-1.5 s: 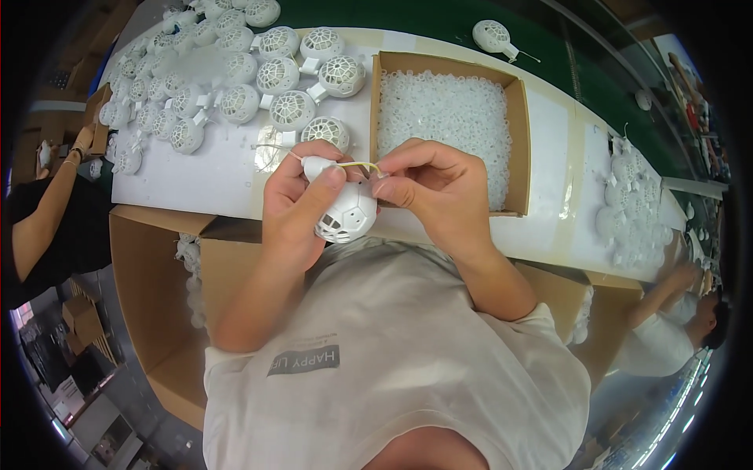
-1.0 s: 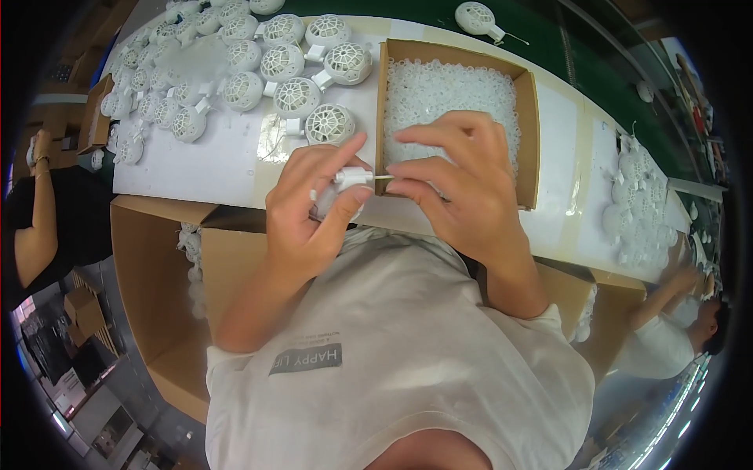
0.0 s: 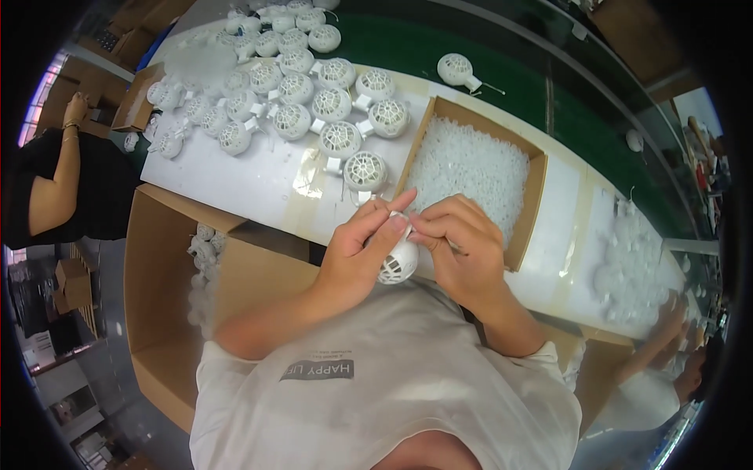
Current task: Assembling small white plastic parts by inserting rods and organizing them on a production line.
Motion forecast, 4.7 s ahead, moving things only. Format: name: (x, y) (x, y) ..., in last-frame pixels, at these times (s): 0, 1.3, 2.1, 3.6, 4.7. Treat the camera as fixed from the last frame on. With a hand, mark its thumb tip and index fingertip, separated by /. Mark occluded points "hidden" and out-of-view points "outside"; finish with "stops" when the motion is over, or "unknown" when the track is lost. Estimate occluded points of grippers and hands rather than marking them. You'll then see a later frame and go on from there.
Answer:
white round fan head with wires: hidden (240, 126) (385, 154) (407, 244) (387, 248)
left hand: (402, 223)/(416, 203) (226, 168)/(227, 137) (393, 119)/(405, 111) (428, 249)/(442, 187) (383, 218)/(411, 192)
right hand: (411, 232)/(417, 224) (476, 184)/(478, 177) (479, 201)/(477, 189) (445, 229)/(450, 218) (461, 211)/(464, 203)

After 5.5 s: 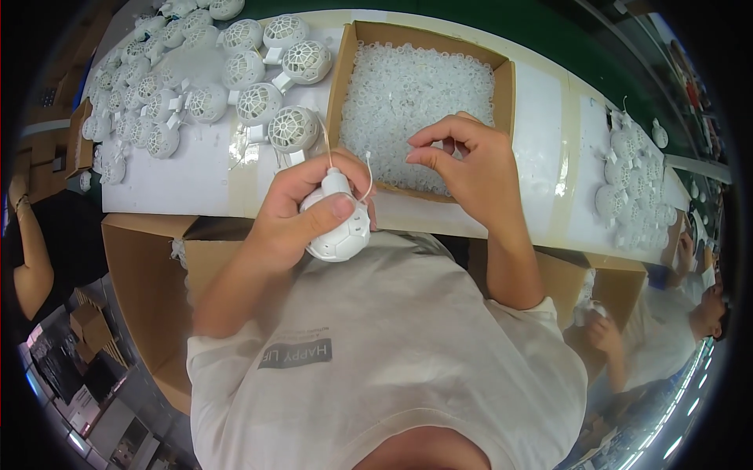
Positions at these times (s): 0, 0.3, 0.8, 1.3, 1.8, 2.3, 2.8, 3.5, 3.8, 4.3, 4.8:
white round fan head with wires: (335, 226) (341, 243) (343, 216) (347, 192) (350, 211) (354, 211) hidden hidden hidden hidden hidden
small translucent plastic ring: (411, 149) (391, 178) (392, 197) (380, 182) (381, 192) hidden hidden hidden hidden hidden hidden
left hand: (342, 200)/(362, 195) (359, 223)/(383, 221) (339, 172)/(366, 175) (345, 171)/(351, 128) (365, 202)/(358, 142) (362, 181)/(369, 151) (159, 262)/(148, 244) outside outside outside (147, 1)/outside
right hand: (416, 154)/(416, 143) (393, 181)/(395, 167) (387, 218)/(390, 191) (386, 188)/(393, 172) (372, 206)/(381, 190) (381, 185)/(387, 177) (433, 124)/(437, 110) (437, 149)/(449, 142) (450, 153)/(456, 144) (432, 83)/(438, 79) outside

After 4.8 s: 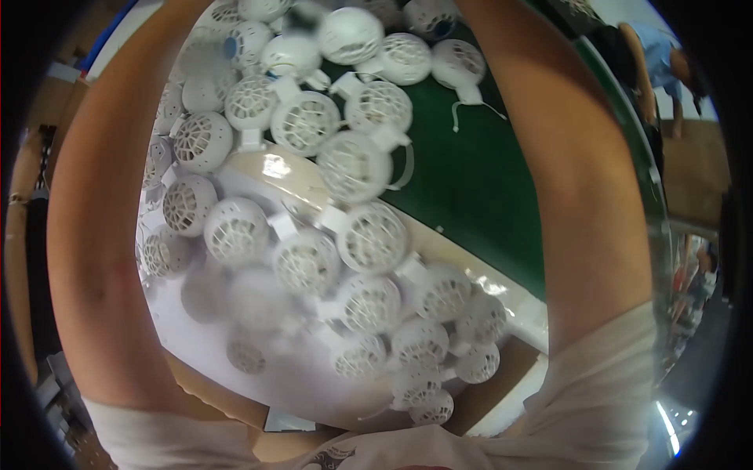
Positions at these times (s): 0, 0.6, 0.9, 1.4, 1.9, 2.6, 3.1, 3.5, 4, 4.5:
white round fan head with wires: hidden hidden hidden hidden (507, 219) (545, 252) (556, 277) (548, 279) (560, 426) (453, 443)
white round fan head with wires: hidden hidden hidden hidden hidden (485, 183) (537, 240) (522, 261) (528, 283) (528, 283)
white round fan head with wires: hidden hidden hidden hidden hidden (471, 112) (469, 158) (470, 169) (537, 283) (537, 283)
left hand: outside outside (410, 2)/outside (388, 59)/(380, 46) (341, 140)/(333, 111) (461, 139)/(455, 72) (500, 198)/(477, 138) (481, 211)/(470, 145) (508, 440)/(547, 416) (453, 456)/(462, 407)
right hand: outside outside (426, 3)/(439, 0) (451, 77)/(427, 90) (398, 188)/(386, 113) (521, 221)/(525, 167) (531, 251)/(524, 191) (522, 265)/(516, 196) (545, 407)/(600, 362) (525, 364)/(532, 354)

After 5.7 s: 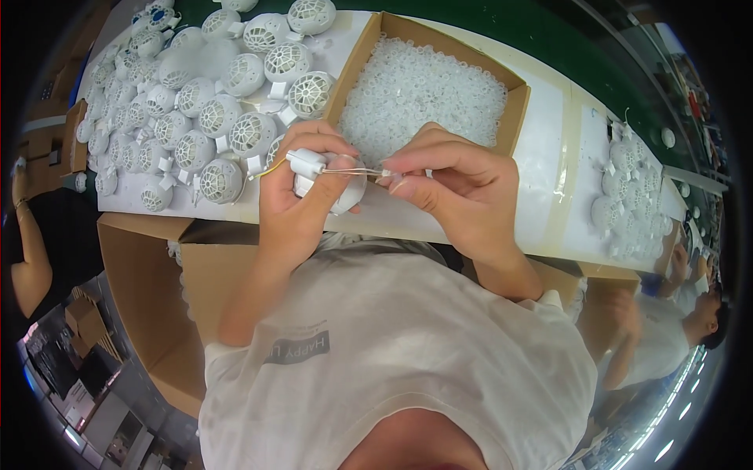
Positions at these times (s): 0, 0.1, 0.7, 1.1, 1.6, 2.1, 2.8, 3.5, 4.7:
white round fan head with wires: (331, 182) (325, 184) (347, 221) (349, 241) (359, 234) (353, 244) (358, 252) (321, 219) (366, 179)
left hand: (347, 164)/(351, 155) (348, 169)/(347, 157) (355, 208)/(359, 138) (349, 225)/(356, 150) (368, 210)/(360, 148) (392, 292)/(355, 144) (365, 318)/(356, 152) (294, 184)/(318, 165) (386, 133)/(384, 119)
right hand: (393, 192)/(383, 164) (389, 188)/(384, 163) (368, 201)/(361, 179) (366, 215)/(363, 197) (391, 200)/(389, 191) (359, 253)/(343, 207) (374, 257)/(360, 212) (412, 151)/(418, 144) (415, 160)/(418, 141)

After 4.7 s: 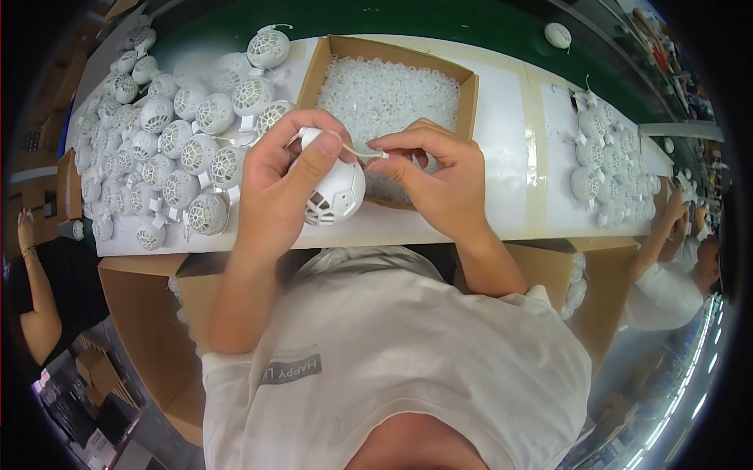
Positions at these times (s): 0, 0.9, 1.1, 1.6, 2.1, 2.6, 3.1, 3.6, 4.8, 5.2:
white round fan head with wires: (331, 188) (330, 211) (332, 214) (345, 211) (333, 219) (313, 216) (333, 238) (325, 217) (358, 230) (280, 249)
small translucent plastic ring: (379, 155) (384, 165) (380, 171) (376, 172) (373, 172) (360, 182) hidden hidden hidden hidden
left hand: (341, 143)/(340, 132) (335, 174)/(334, 163) (334, 174)/(337, 164) (332, 164)/(330, 151) (351, 187)/(341, 175) (346, 191)/(339, 186) (343, 209)/(328, 161) (306, 179)/(314, 144) (346, 172)/(370, 156) (277, 218)/(274, 178)
right hand: (377, 166)/(377, 148) (377, 175)/(374, 156) (371, 184)/(368, 164) (369, 189)/(363, 168) (375, 180)/(366, 153) (377, 190)/(360, 174) (367, 194)/(349, 185) (341, 189)/(329, 168) (392, 191)/(393, 180) (356, 197)/(347, 172)

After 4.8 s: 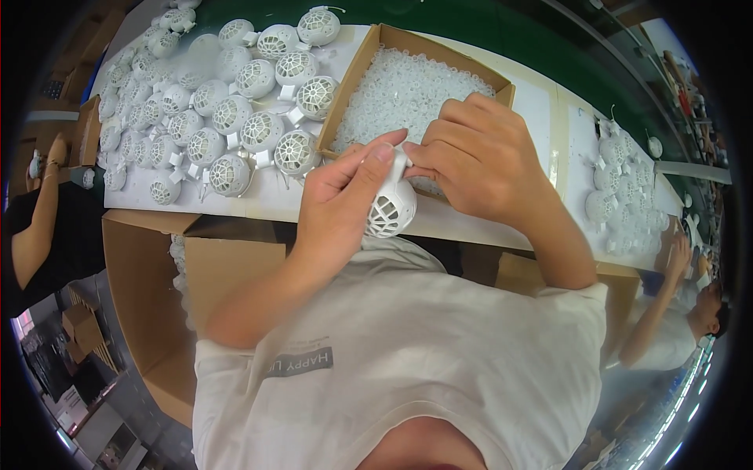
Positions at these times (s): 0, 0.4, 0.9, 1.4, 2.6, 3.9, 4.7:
white round fan head with wires: (386, 204) (305, 211) hidden hidden hidden hidden hidden
white round fan head with wires: (164, 190) (164, 190) (164, 190) (167, 201) (301, 201) (284, 170) (290, 172)
left hand: (385, 145)/(406, 138) (308, 179)/(312, 140) (158, 270)/(137, 247) (178, 193)/(166, 176) (331, 199)/(314, 138) (246, 166)/(280, 127) (247, 148)/(283, 92)
right hand: (424, 173)/(428, 160) (389, 171)/(386, 145) (438, 129)/(438, 122) (458, 141)/(455, 138) (374, 192)/(362, 174) (425, 120)/(428, 113) (418, 111)/(413, 105)

